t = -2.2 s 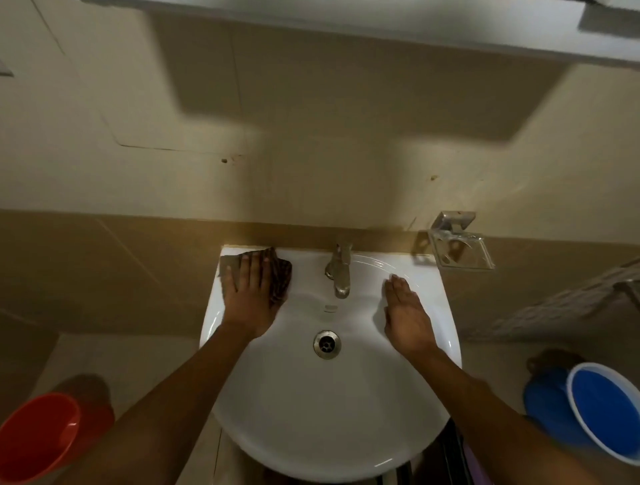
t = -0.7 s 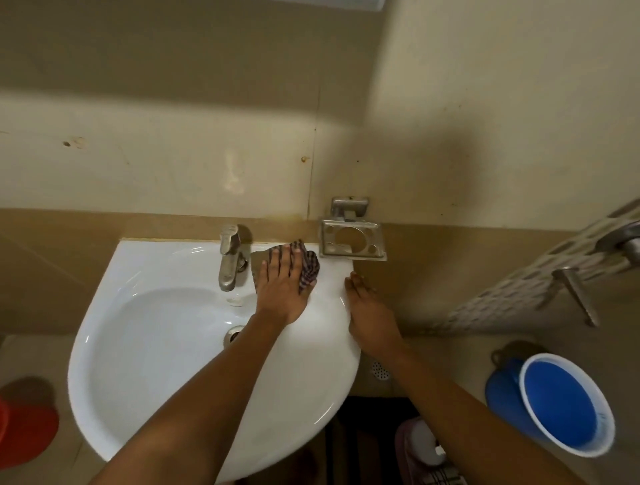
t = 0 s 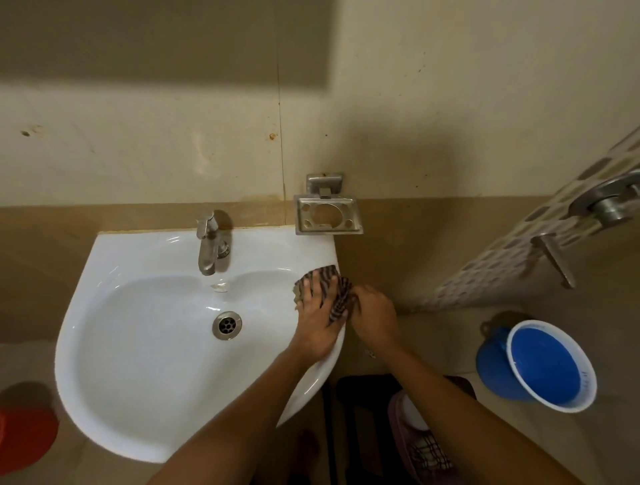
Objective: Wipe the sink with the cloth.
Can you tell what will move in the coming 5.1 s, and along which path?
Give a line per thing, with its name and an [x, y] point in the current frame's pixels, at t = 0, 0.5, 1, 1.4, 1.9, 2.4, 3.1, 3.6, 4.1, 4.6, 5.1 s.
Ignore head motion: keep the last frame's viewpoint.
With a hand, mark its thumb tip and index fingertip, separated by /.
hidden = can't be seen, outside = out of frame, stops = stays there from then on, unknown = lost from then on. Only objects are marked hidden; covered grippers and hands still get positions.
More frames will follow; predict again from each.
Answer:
dark brown checked cloth: [325, 291] [312, 357] [240, 436] [148, 445] [90, 396] [105, 326] [128, 374] [236, 393] [287, 328] [214, 330] [176, 292]
left hand: [347, 306]/[332, 274] [329, 375]/[322, 333] [241, 464]/[252, 408] [150, 472]/[160, 434] [100, 422]/[111, 392] [119, 351]/[129, 314] [157, 392]/[155, 358] [266, 405]/[254, 373] [318, 333]/[291, 316] [188, 316]/[217, 310] [164, 272]/[182, 281]
right hand: [356, 297]/[353, 304] [335, 316]/[331, 301] [288, 403]/[282, 385] [258, 428]/[254, 426] [211, 423]/[222, 413] [233, 392]/[239, 382] [285, 351]/[294, 339] [331, 342]/[328, 314] [341, 335]/[328, 306] [338, 332]/[328, 309] [330, 332]/[326, 315]

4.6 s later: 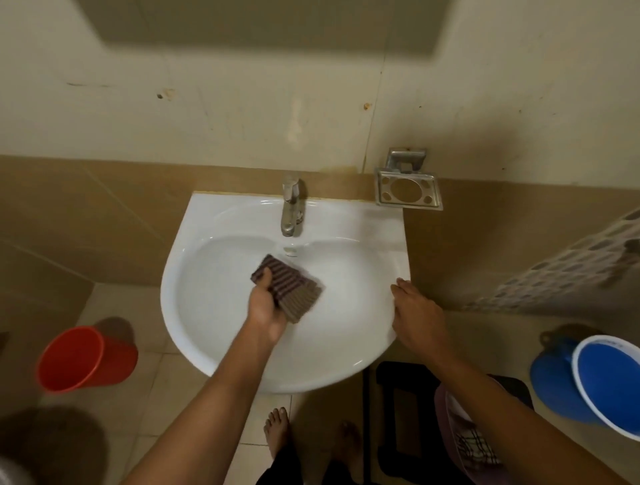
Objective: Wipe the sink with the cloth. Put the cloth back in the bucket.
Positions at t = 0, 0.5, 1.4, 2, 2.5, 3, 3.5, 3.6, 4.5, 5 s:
dark brown checked cloth: [288, 287] [256, 250] [337, 261] [341, 322] [309, 316] [282, 317] [283, 288] [294, 294] [538, 415] [547, 482]
left hand: [268, 271]/[292, 270] [248, 230]/[263, 240] [344, 242]/[330, 263] [350, 337]/[355, 324] [293, 297]/[315, 297] [266, 297]/[278, 294] [297, 291]/[306, 288] [304, 302]/[311, 291] [542, 399]/[544, 389] [547, 446]/[541, 449]
right hand: [403, 306]/[393, 283] [394, 304]/[390, 289] [394, 304]/[388, 290] [397, 304]/[388, 296] [339, 289]/[328, 298] [302, 318]/[303, 307] [261, 328]/[279, 288] [267, 331]/[279, 297] [579, 453]/[561, 464] outside

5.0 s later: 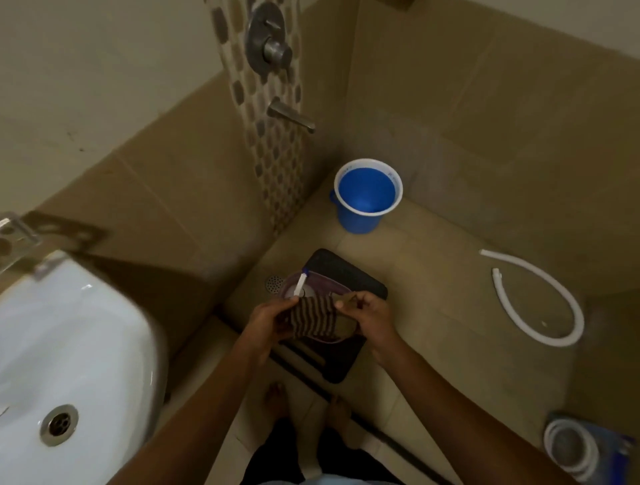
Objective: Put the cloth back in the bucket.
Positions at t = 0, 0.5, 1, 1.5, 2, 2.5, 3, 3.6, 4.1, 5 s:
dark brown checked cloth: [321, 316] [317, 344] [326, 322] [333, 312] [331, 309] [331, 311] [331, 310] [329, 310] [324, 308] [320, 309]
left hand: [299, 300]/[304, 302] [323, 328]/[329, 328] [322, 312]/[327, 310] [324, 309]/[329, 305] [327, 308]/[330, 303] [325, 313]/[327, 300] [331, 322]/[332, 314] [335, 329]/[328, 320] [328, 327]/[328, 320] [320, 325]/[319, 320]
right hand: [333, 305]/[338, 303] [318, 317]/[330, 308] [329, 313]/[334, 306] [341, 304]/[345, 299] [339, 310]/[344, 301] [337, 312]/[345, 304] [334, 309]/[340, 303] [336, 310]/[336, 305] [340, 299]/[336, 311] [327, 304]/[335, 308]

